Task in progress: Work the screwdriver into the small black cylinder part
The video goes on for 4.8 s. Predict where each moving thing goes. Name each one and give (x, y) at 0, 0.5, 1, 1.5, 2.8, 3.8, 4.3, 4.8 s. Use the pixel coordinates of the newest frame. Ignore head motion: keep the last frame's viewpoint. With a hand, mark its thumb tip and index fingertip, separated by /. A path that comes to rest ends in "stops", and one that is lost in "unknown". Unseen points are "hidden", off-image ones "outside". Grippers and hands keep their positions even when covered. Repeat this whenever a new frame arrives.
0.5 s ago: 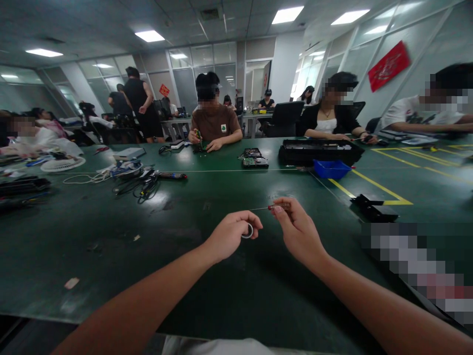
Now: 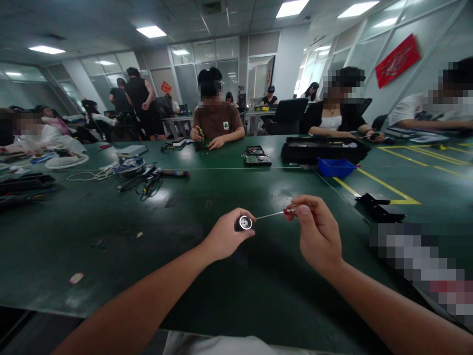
small red-handled screwdriver: (284, 212) (273, 214) (269, 214) (268, 217) (270, 218) (267, 219) (267, 215) (272, 212)
left hand: (254, 233)/(254, 221) (254, 231)/(255, 216) (250, 225)/(251, 211) stops
right hand: (299, 206)/(291, 202) (281, 210)/(276, 208) (276, 208)/(276, 211) (270, 212)/(279, 222) (273, 210)/(270, 214) (274, 213)/(268, 212) (272, 213)/(270, 210) (278, 203)/(274, 207)

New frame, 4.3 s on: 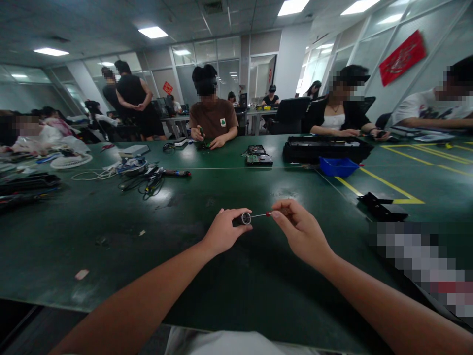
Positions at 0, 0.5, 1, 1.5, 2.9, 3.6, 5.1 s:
right hand: (273, 212)/(271, 209) (279, 202)/(275, 206) (277, 207)/(272, 209) (274, 210)/(269, 213) (278, 205)/(270, 206) (272, 211)/(271, 206) (272, 209)/(269, 209)

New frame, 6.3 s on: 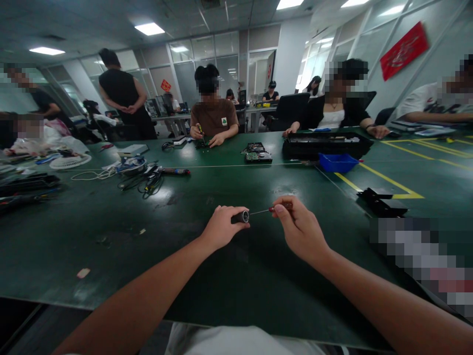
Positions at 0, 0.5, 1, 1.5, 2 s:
small round connector insert: (245, 217) (246, 216) (247, 219) (263, 232) (263, 232)

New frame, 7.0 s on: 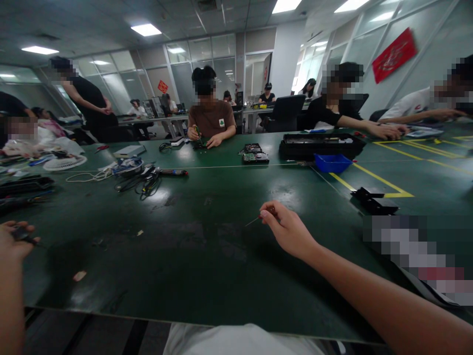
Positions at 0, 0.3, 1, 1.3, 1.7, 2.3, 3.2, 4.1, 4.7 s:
small red-handled screwdriver: (260, 218) (259, 218) (261, 215) (266, 208) (273, 200) (266, 209) stops
black cylinder with silver rim: hidden hidden (188, 192) (232, 210) (240, 220) (240, 215) (242, 218) stops
right hand: (263, 211)/(260, 214) (262, 212)/(260, 215) (265, 210)/(262, 211) (268, 205)/(267, 204) (280, 200)/(277, 196) (272, 207)/(269, 204) (267, 206)/(279, 222) (272, 206)/(264, 199) (272, 202)/(266, 201)

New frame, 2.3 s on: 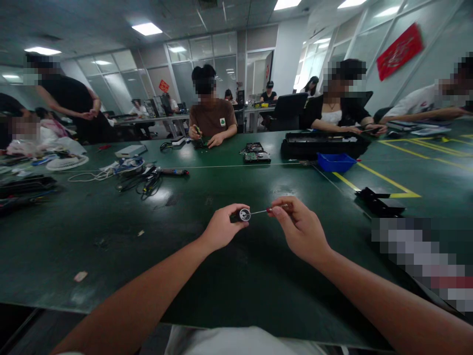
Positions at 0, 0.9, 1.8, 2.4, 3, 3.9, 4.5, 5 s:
right hand: (274, 207)/(271, 205) (269, 206)/(281, 223) (274, 207)/(266, 199) (274, 203)/(268, 201) (272, 205)/(270, 204) (271, 203)/(274, 210) (273, 204)/(269, 206) (272, 206)/(266, 200)

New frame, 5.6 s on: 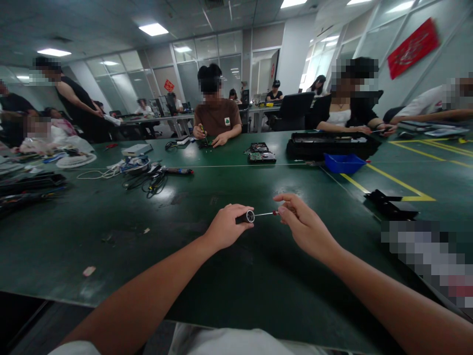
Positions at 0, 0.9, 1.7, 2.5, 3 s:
small round connector insert: (251, 216) (250, 216) (254, 220) (254, 226) hidden
left hand: (252, 225)/(256, 212) (253, 225)/(257, 212) (253, 227)/(258, 211) (249, 214)/(249, 199) (258, 227)/(253, 221)
right hand: (280, 206)/(273, 201) (280, 207)/(278, 202) (285, 202)/(281, 207) stops

